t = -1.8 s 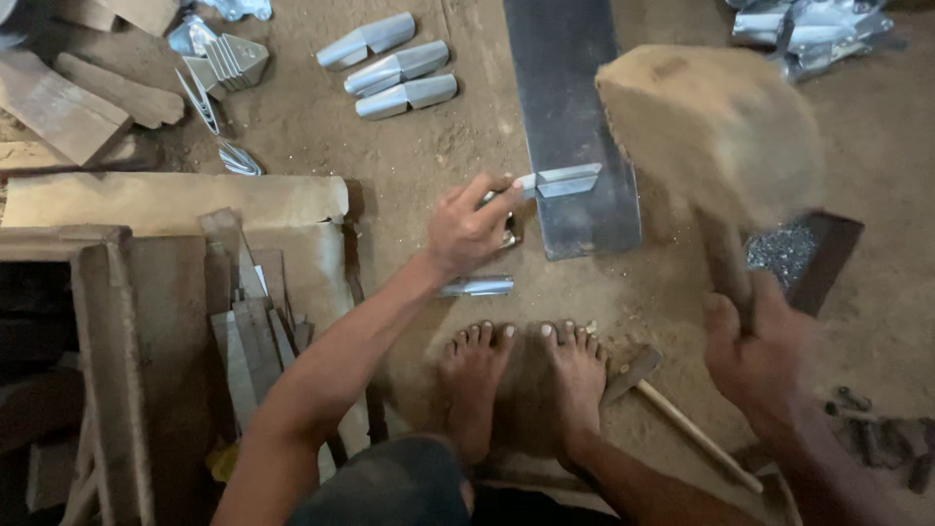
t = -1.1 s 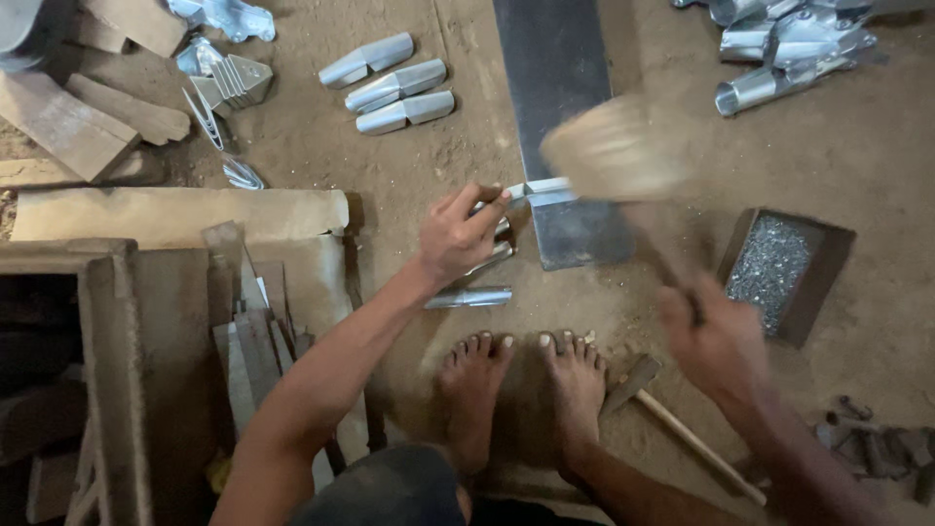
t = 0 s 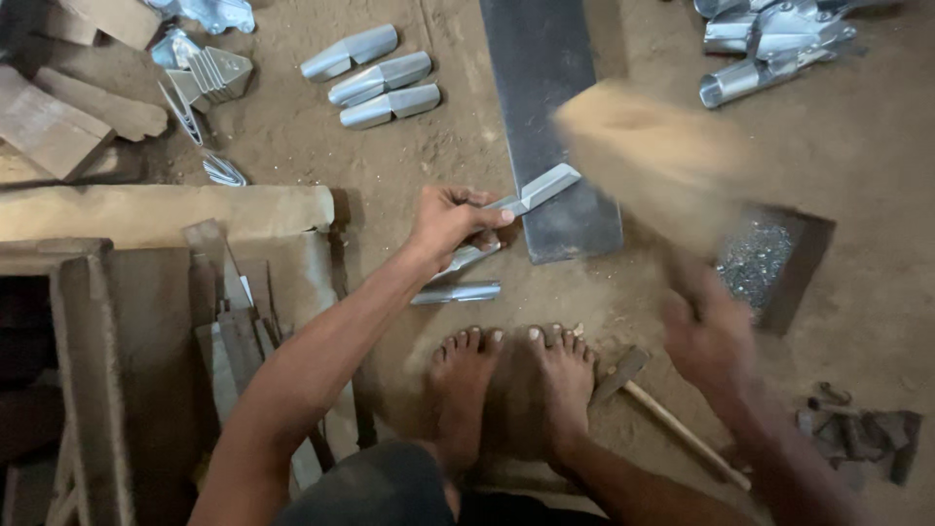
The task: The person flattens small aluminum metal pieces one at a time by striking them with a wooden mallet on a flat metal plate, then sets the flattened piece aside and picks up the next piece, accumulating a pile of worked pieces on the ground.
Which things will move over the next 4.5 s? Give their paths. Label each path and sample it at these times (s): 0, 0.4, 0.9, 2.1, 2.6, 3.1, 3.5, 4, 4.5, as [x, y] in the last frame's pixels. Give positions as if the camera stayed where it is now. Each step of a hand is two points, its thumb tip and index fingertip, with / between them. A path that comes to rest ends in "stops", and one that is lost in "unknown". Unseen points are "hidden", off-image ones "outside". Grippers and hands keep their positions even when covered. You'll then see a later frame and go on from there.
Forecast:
wooden mallet: [660, 190] [622, 173] [617, 180] [703, 152] [671, 146] [661, 153] [702, 174] [681, 188] [693, 175]
notched folded aluminum piece: [522, 202] [528, 198] [522, 201] [529, 186] [526, 189] [501, 188] [414, 226] stops
notched folded aluminum piece: [390, 107] [390, 107] [390, 107] [390, 107] [390, 107] [390, 107] [390, 107] [395, 104] [515, 144]
left hand: [505, 215]/[497, 206] [510, 208]/[501, 203] [505, 212]/[498, 205] [499, 206]/[504, 190] [498, 206]/[504, 190] [476, 214]/[482, 192] [415, 202]/[411, 170] [407, 122]/[397, 82] [500, 169]/[498, 125]
right hand: [677, 292]/[692, 289] [663, 301]/[682, 303] [672, 296]/[686, 287] [690, 294]/[700, 290] [670, 290]/[681, 289] [674, 288]/[691, 289] [698, 313]/[685, 345] [690, 319]/[681, 347] [700, 324]/[696, 347]

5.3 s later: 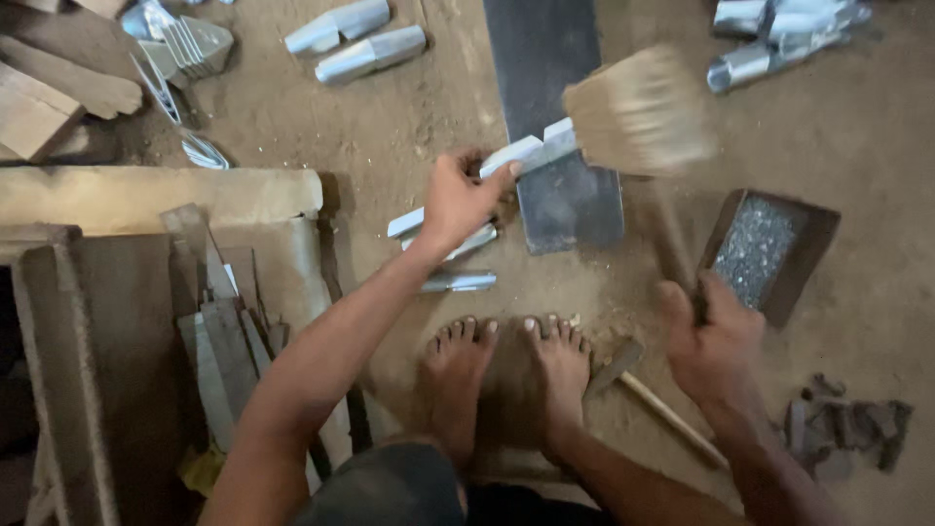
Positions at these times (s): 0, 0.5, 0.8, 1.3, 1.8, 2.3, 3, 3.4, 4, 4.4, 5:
wooden mallet: [647, 149] [758, 131] [659, 113] [645, 144] [589, 162] [610, 163] [662, 165] [738, 189] [632, 178] [633, 166] [677, 133]
notched folded aluminum piece: [541, 148] [535, 162] [534, 168] [517, 171] [526, 167] [509, 167] [519, 192] [532, 178] [527, 182] [527, 183] [522, 175]
left hand: [517, 166]/[509, 164] [503, 172]/[500, 174] [488, 177]/[496, 169] [479, 177]/[484, 168] [484, 171]/[488, 167] [469, 178]/[471, 172] [482, 204]/[488, 218] [498, 191]/[500, 209] [490, 195]/[494, 206] [504, 191]/[497, 216] [487, 181]/[480, 180]
right hand: [663, 289]/[677, 294] [730, 299]/[725, 295] [683, 275]/[698, 277] [680, 279]/[697, 274] [664, 283]/[684, 277] [671, 278]/[681, 268] [676, 298]/[690, 298] [678, 297]/[687, 277] [669, 296]/[686, 294] [667, 298]/[684, 297] [673, 278]/[689, 285]

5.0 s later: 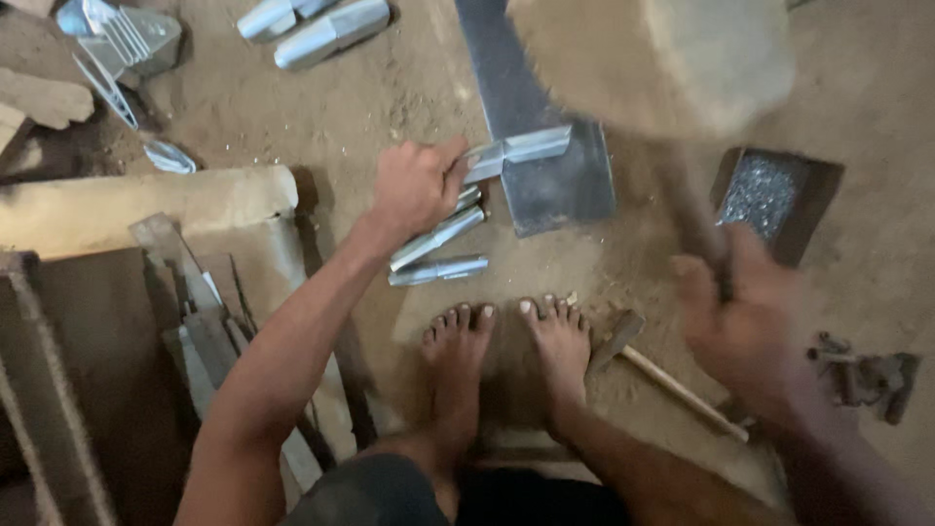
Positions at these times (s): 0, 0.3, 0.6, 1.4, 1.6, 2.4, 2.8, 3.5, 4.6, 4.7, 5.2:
wooden mallet: [665, 95] [699, 101] [681, 103] [600, 109] [710, 111] [750, 88] [698, 120] [639, 122] [743, 107] [771, 122] [725, 125]
notched folded aluminum piece: [504, 153] [502, 152] [503, 151] [499, 148] [497, 147] [532, 166] [535, 166] [507, 162] [506, 159] [516, 153] [502, 175]
left hand: [467, 163]/[460, 162] [469, 157]/[460, 157] [468, 157]/[457, 160] [463, 158]/[456, 164] [469, 162]/[464, 182] [502, 203]/[492, 216] [500, 178]/[512, 141] [462, 193]/[480, 164] [478, 185]/[473, 164] [493, 181]/[483, 170] [483, 198]/[477, 187]
right hand: [668, 253]/[687, 258] [682, 251]/[698, 250] [679, 256]/[696, 257] [670, 262]/[679, 266] [682, 258]/[688, 253] [732, 280]/[723, 288] [716, 273]/[711, 280] [681, 256]/[687, 241] [683, 259]/[689, 252] [681, 270]/[682, 257] [676, 261]/[683, 242]

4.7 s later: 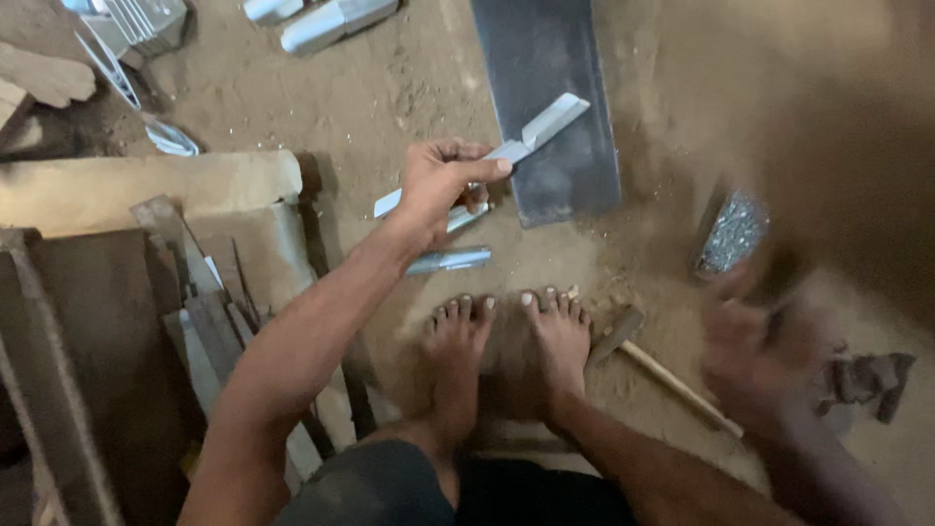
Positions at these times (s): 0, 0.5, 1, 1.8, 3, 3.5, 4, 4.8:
wooden mallet: [782, 117] [735, 119] [666, 136] [585, 117] [692, 120] [689, 117] [687, 115] [655, 149]
notched folded aluminum piece: [523, 143] [508, 165] [517, 156] [502, 149] [406, 159] stops
notched folded aluminum piece: [339, 19] [339, 19] [339, 19] [339, 19] [339, 19] [318, 26] [405, 17] [381, 25]
left hand: [500, 171]/[490, 160] [489, 187]/[483, 176] [496, 177]/[491, 166] [486, 168]/[491, 149] [361, 32]/outside [339, 42]/outside [431, 28]/outside [407, 33]/outside
right hand: [685, 264]/[687, 251] [681, 255]/[688, 236] [661, 262]/[675, 250] [667, 255]/[694, 259] [691, 265]/[677, 286] unknown

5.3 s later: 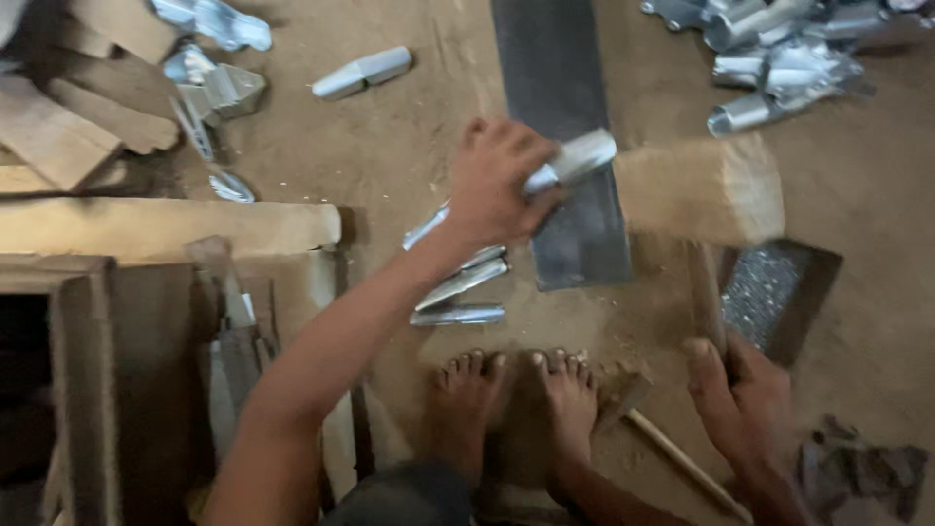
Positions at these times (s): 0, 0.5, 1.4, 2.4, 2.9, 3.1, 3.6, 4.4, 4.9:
wooden mallet: [701, 216] [649, 179] [734, 181] [638, 209] [727, 211] [667, 205] [723, 197] [647, 224] [672, 232]
notched folded aluminum piece: [555, 169] [563, 182] [530, 211] [536, 214] [540, 212] [537, 209] [530, 212] [530, 232] [530, 230]
left hand: [550, 200]/[547, 159] [531, 188]/[524, 194] [498, 220]/[505, 209] [499, 218]/[513, 206] [502, 216]/[518, 198] [497, 215]/[512, 201] [505, 214]/[502, 210] [512, 236]/[505, 258] [512, 236]/[507, 253]
right hand: [700, 349]/[701, 371] [655, 298]/[674, 301] [720, 305]/[688, 325] [679, 324]/[685, 310] [691, 323]/[701, 317] [673, 326]/[683, 309] [697, 337]/[698, 324] [680, 334]/[691, 315] [672, 333]/[675, 328]

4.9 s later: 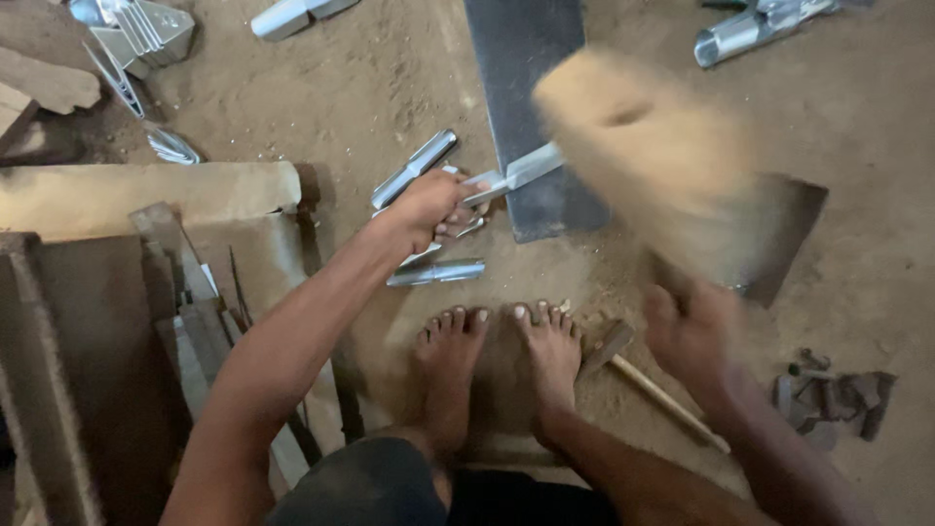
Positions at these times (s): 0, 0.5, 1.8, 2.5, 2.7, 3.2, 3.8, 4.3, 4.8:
wooden mallet: [654, 172] [691, 162] [759, 128] [774, 129] [718, 133] [654, 134] [605, 154] [649, 152] [707, 148]
notched folded aluminum piece: [505, 178] [509, 174] [504, 170] [530, 181] [534, 185] [501, 163] [499, 156] [506, 153] [493, 158]
left hand: [487, 186]/[482, 204] [488, 181]/[479, 207] [475, 171]/[473, 168] [486, 210]/[477, 207] [503, 176]/[544, 146] [474, 193]/[490, 160] [479, 185]/[490, 154] [477, 178]/[498, 150] [457, 181]/[482, 154]
right hand: [653, 278]/[657, 274] [661, 279]/[664, 264] [685, 256]/[686, 239] [734, 291]/[721, 310] [709, 291]/[698, 318] [673, 273]/[676, 264] [665, 265]/[670, 263] [652, 265]/[661, 254] [663, 263]/[678, 236]

